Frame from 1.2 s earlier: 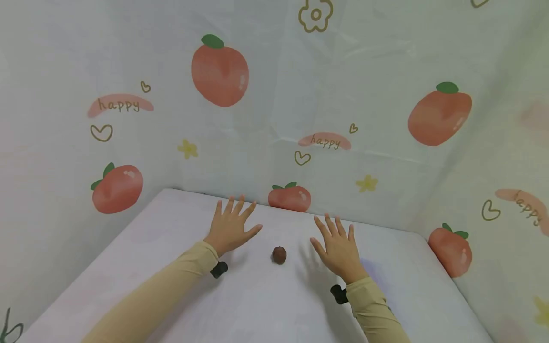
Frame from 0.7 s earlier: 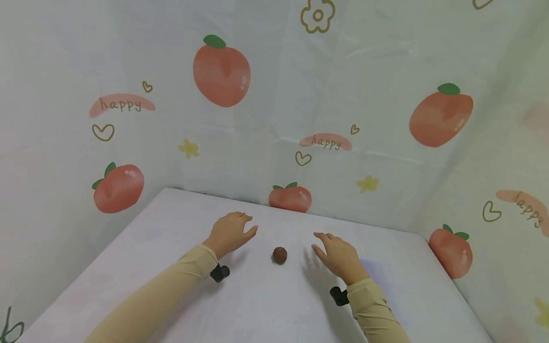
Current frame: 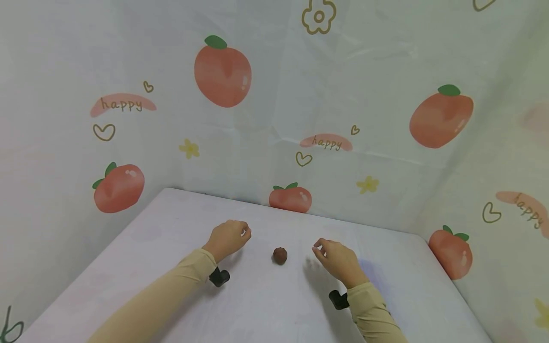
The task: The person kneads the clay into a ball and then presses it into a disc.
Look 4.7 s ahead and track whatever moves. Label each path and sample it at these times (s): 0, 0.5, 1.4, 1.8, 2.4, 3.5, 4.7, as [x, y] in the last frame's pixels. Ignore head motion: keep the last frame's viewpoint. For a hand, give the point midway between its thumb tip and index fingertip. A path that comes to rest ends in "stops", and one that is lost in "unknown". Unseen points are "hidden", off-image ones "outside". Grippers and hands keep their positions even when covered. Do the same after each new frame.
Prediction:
left hand: [246, 234] [258, 231] [280, 258] [277, 256] [275, 247] [299, 252] [280, 220]
right hand: [311, 252] [311, 252] [311, 252] [310, 251] [305, 233] [292, 228] [292, 220]

